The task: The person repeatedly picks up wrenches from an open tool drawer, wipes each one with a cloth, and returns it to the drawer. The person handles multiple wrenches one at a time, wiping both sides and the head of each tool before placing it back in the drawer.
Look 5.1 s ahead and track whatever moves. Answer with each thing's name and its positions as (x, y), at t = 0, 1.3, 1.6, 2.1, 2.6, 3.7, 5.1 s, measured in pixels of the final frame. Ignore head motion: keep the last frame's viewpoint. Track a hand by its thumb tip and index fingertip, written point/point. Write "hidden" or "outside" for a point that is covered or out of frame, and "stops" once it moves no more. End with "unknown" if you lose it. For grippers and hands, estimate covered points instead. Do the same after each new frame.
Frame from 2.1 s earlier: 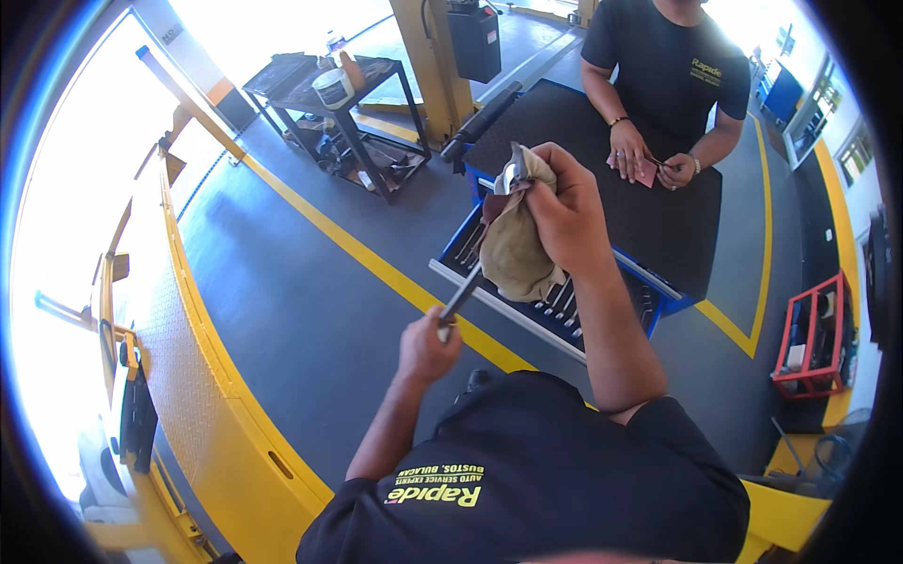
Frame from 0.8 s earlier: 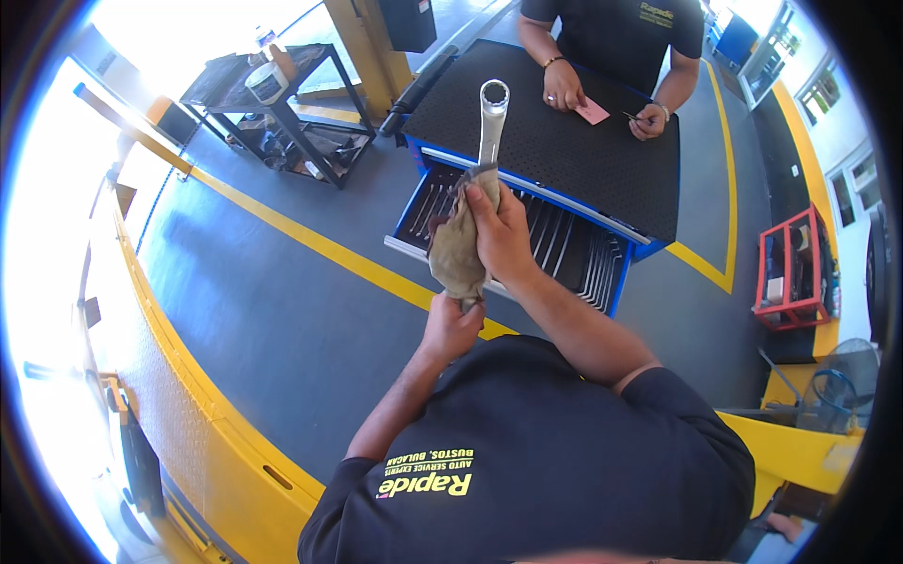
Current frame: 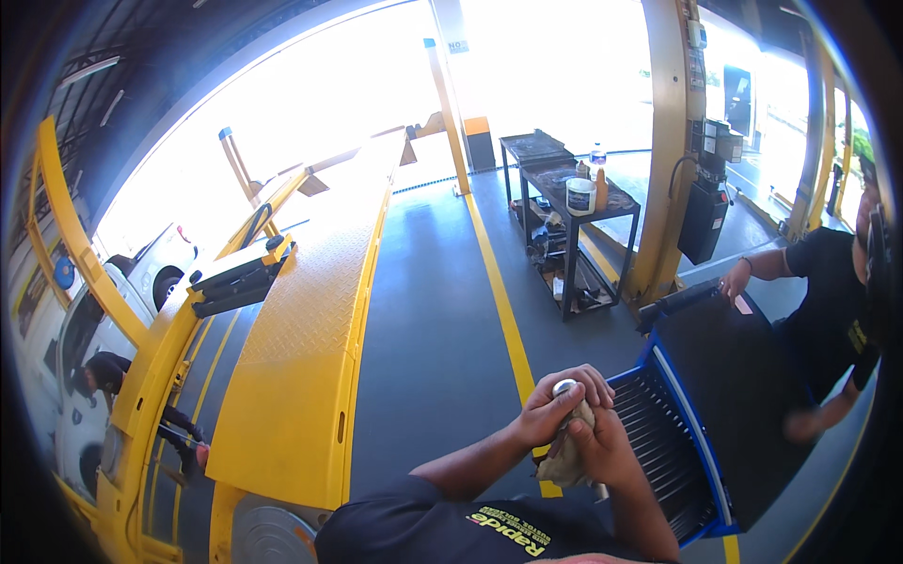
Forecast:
beige cleaning cloth: (566, 451) (613, 466) (614, 477) (610, 472) (614, 468) (646, 451) (693, 414)
large offset ring wrench: (580, 434) (663, 384) (657, 381) (640, 367) (629, 349) (631, 355) (671, 433)
left hand: (578, 385)/(593, 405) (688, 308)/(690, 349) (677, 291)/(683, 332) (638, 271)/(655, 312) (611, 261)/(632, 297) (594, 294)/(619, 317) (607, 482)/(601, 477)
right hand: (568, 421)/(563, 402) (632, 431)/(624, 434) (638, 437)/(625, 439) (639, 436)/(625, 431) (636, 444)/(634, 434) (654, 448)/(657, 435) (733, 397)/(728, 385)

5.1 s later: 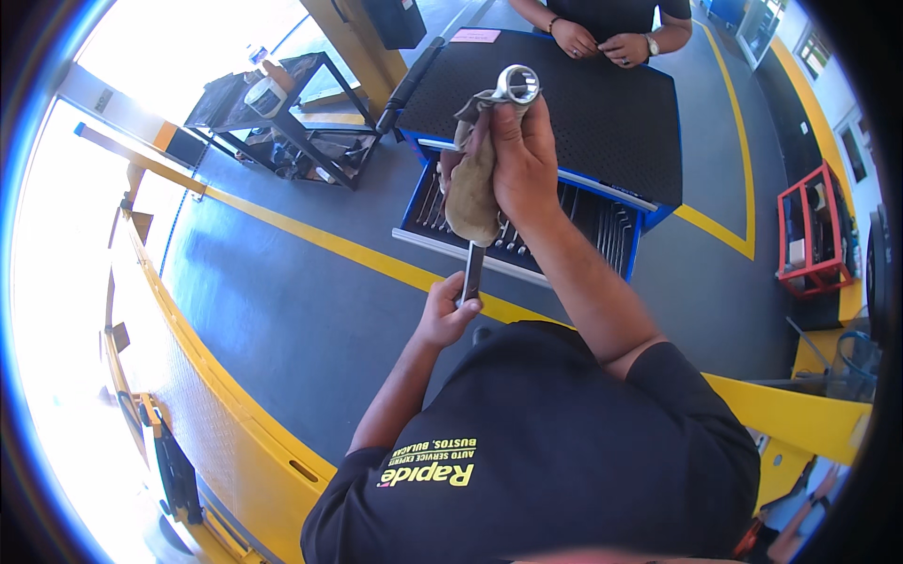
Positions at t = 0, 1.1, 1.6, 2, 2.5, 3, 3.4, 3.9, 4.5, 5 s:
beige cleaning cloth: (471, 176) (585, 314) (577, 338) (584, 334) (583, 327) (593, 365) (624, 379) (624, 378) (614, 355) (611, 359)
large offset ring wrench: (487, 204) (543, 260) (571, 259) (585, 250) (587, 264) stops
left hand: (481, 301)/(476, 296) (521, 303)/(506, 316) (563, 300)/(546, 307) (568, 332)/(563, 318) (555, 333)/(562, 312) (573, 293)/(583, 254) (571, 307)/(585, 261) (572, 306)/(586, 257) (565, 297)/(581, 263) (567, 304)/(581, 267)
right hand: (502, 117)/(484, 112) (586, 296)/(596, 298) (572, 298)/(584, 293) (576, 298)/(591, 268) (578, 295)/(589, 264) (592, 342)/(600, 335) (590, 340)/(596, 340) (586, 342)/(591, 340) (557, 329)/(582, 296) (555, 333)/(580, 298)

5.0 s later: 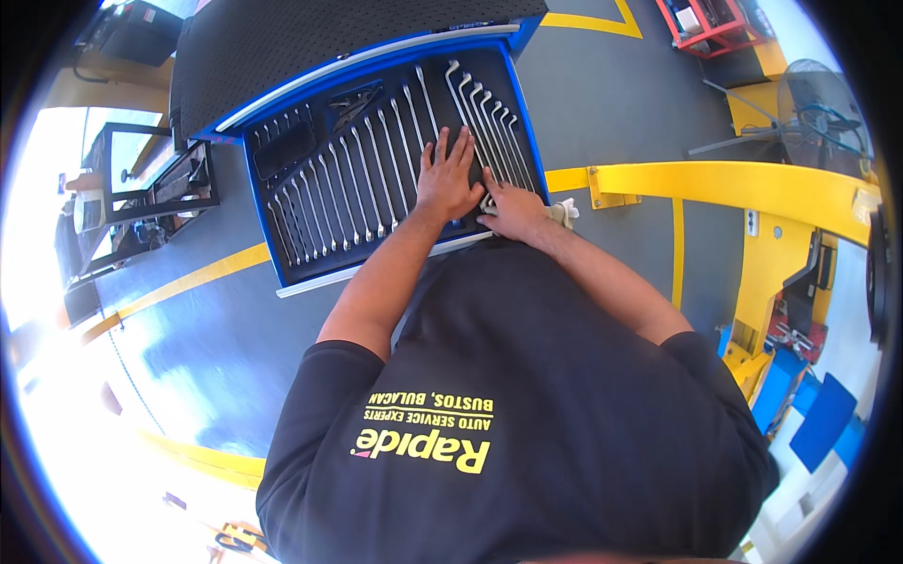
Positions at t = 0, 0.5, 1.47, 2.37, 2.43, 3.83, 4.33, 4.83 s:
beige cleaning cloth: (560, 214) (517, 209) (516, 200) (478, 175) (464, 190) (306, 131) (326, 80) (338, 119)
offset ring wrench: (481, 135) (481, 135) (481, 135) (430, 143) (402, 139) (304, 180) (299, 179) (297, 229)
left hand: (477, 183)/(469, 136) (492, 181)/(469, 128) (457, 89)/(453, 84) (412, 83)/(393, 77) (369, 80)/(352, 78) (325, 268)/(334, 275) (314, 266)/(312, 286) (300, 314)/(294, 331)
right hand: (484, 220)/(488, 169) (509, 203)/(519, 188) (519, 175)/(524, 173) (486, 131)/(455, 139) (468, 150)/(445, 156) (329, 27)/(314, 50) (324, 32)/(302, 42) (366, 82)/(342, 84)

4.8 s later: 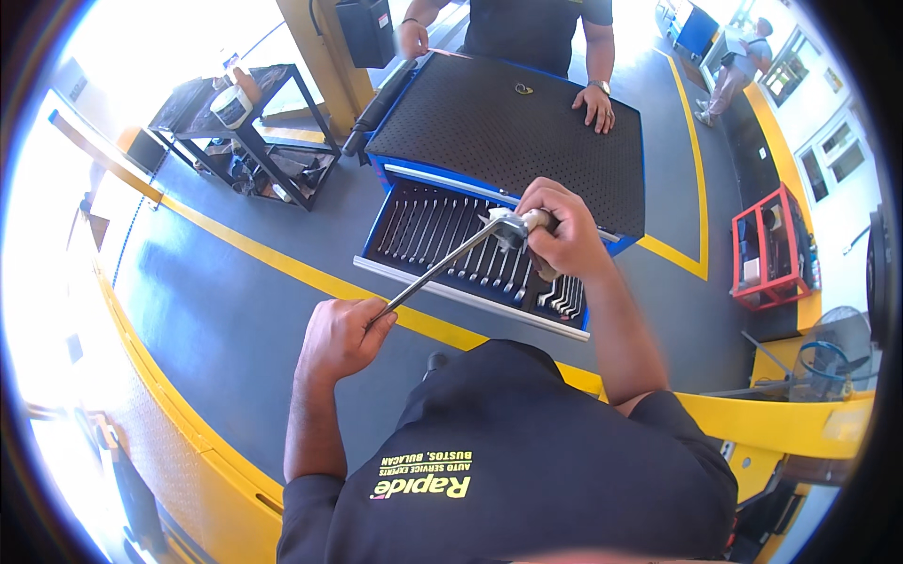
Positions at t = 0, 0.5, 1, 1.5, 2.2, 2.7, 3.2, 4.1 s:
beige cleaning cloth: (514, 230) (516, 224) (519, 232) (538, 241) (591, 240) (597, 235) (551, 248) (532, 245)
offset ring wrench: (439, 268) (493, 278) (507, 282) (524, 279) (572, 273) (557, 280) (547, 265) (536, 255)
left hand: (393, 316)/(378, 323) (476, 324)/(480, 342) (498, 321)/(497, 337) (507, 313)/(505, 332) (527, 326)/(528, 348) (527, 339)/(524, 358) (518, 324)/(511, 343) (515, 309)/(512, 318)
right hand: (538, 222)/(528, 214) (550, 174)/(519, 173) (553, 186)/(540, 195) (567, 200)/(576, 201) (648, 230)/(626, 204) (659, 208)/(624, 180) (597, 195)/(583, 184) (557, 196)/(538, 199)

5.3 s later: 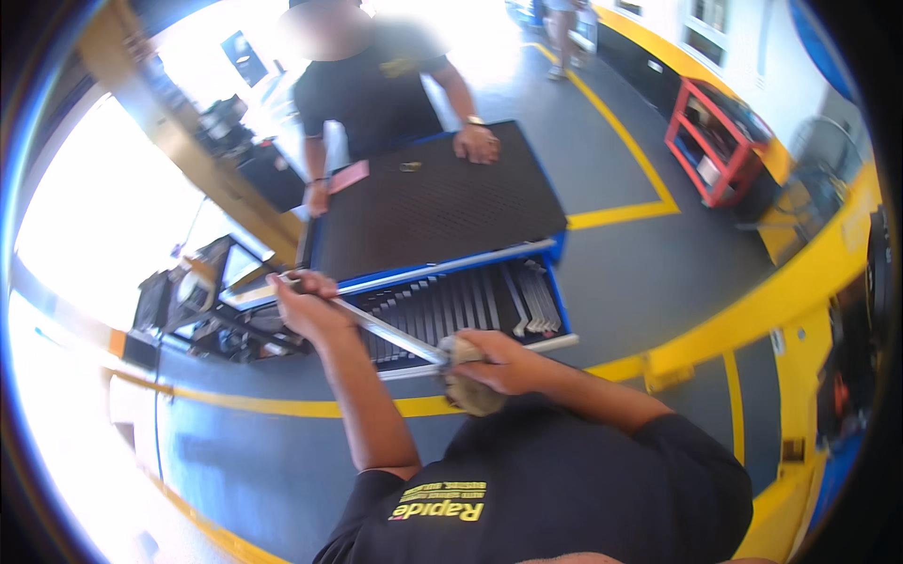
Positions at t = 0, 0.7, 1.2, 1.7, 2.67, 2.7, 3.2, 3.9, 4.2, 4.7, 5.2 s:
beige cleaning cloth: (470, 378) (478, 354) (487, 367) (482, 364) (521, 307) (522, 311) (544, 341) (543, 368) (542, 370) (542, 375) (534, 380)
offset ring wrench: (375, 326) (338, 367) (380, 325) (397, 309) (485, 328) (485, 331) (471, 336) (515, 316) (522, 319) (526, 327) (526, 327)
left hand: (268, 277)/(293, 276) (247, 397)/(250, 348) (271, 300)/(297, 275) (317, 265)/(349, 252) (473, 369)/(465, 373) (471, 373)/(463, 376) (465, 371)/(463, 381) (521, 340)/(509, 340) (527, 346)/(513, 329) (525, 338)/(510, 302) (528, 344)/(512, 305)
right hand: (457, 368)/(452, 353) (466, 333)/(457, 326) (479, 340)/(468, 328) (457, 349)/(453, 349) (521, 260)/(509, 265) (522, 266)/(512, 272) (542, 332)/(544, 325) (544, 373)/(549, 365) (544, 375)/(549, 369) (541, 381)/(543, 358) (533, 384)/(535, 362)

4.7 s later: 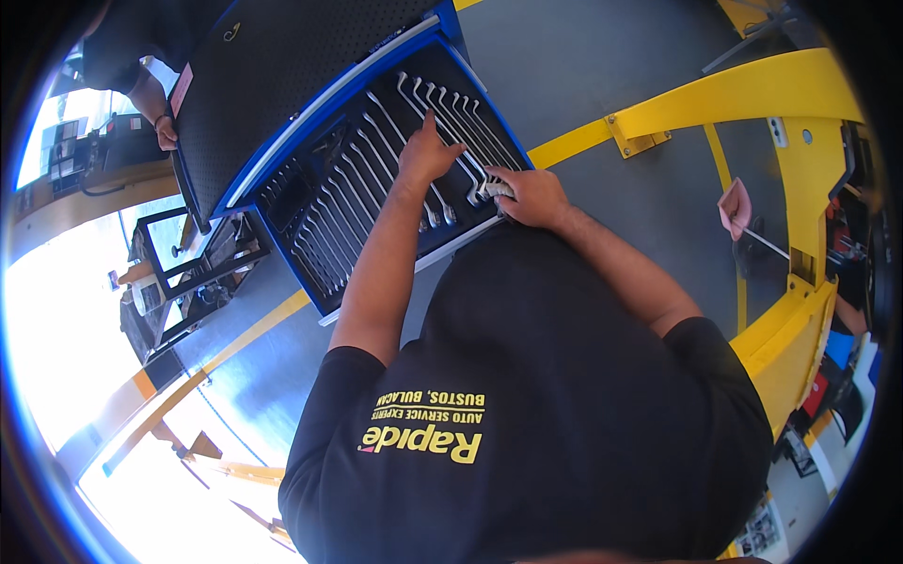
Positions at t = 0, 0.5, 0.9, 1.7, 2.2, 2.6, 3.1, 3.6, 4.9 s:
beige cleaning cloth: (498, 190) (491, 198) (489, 199) (511, 178) (448, 160) (428, 189) (382, 76) (380, 108) (361, 119)
smaller offset ring wrench: (464, 138) (464, 138) (464, 138) (458, 125) (406, 155) (378, 184) (409, 111) (354, 177) (328, 185)
left hand: (461, 148)/(424, 110) (467, 155)/(429, 114) (467, 160)/(427, 117) (435, 101)/(425, 103) (387, 107)/(374, 112) (333, 157)/(319, 146) (439, 202)/(459, 230) (373, 247)/(369, 264) (347, 246)/(341, 265)
right hand: (500, 199)/(492, 169) (491, 205)/(484, 175) (497, 206)/(486, 181) (511, 162)/(517, 155) (441, 140)/(418, 132) (386, 160)/(381, 162) outside/(390, 3) (380, 31)/(349, 30) (355, 66)/(331, 65)

